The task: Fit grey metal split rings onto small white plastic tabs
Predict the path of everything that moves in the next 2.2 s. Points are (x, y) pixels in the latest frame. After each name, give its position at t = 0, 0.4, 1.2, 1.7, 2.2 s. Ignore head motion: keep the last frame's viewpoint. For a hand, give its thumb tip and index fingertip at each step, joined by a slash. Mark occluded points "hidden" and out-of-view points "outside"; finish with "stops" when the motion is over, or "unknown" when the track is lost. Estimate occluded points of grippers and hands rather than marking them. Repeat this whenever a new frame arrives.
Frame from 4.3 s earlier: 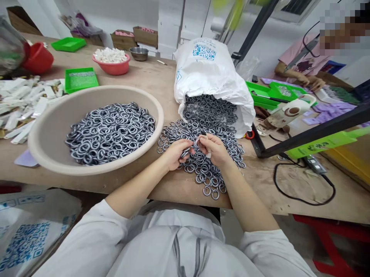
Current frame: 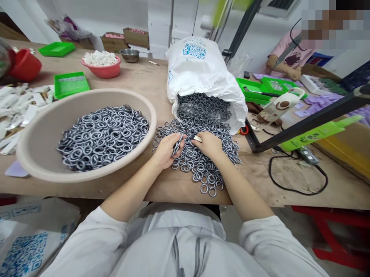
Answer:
handful of grey metal rings: (176, 147) (173, 146) (183, 154) (182, 152) (181, 155)
small white-handled blade tool: (198, 138) (209, 136) (193, 138) (189, 143) (195, 141)
left hand: (184, 134)/(185, 137) (177, 132)/(181, 139) (193, 138)/(188, 147) (190, 137)/(185, 145) (194, 140)/(189, 150)
right hand: (193, 140)/(197, 140) (197, 134)/(196, 135) (188, 137)/(185, 137) (186, 145)/(191, 151) (190, 139)/(193, 141)

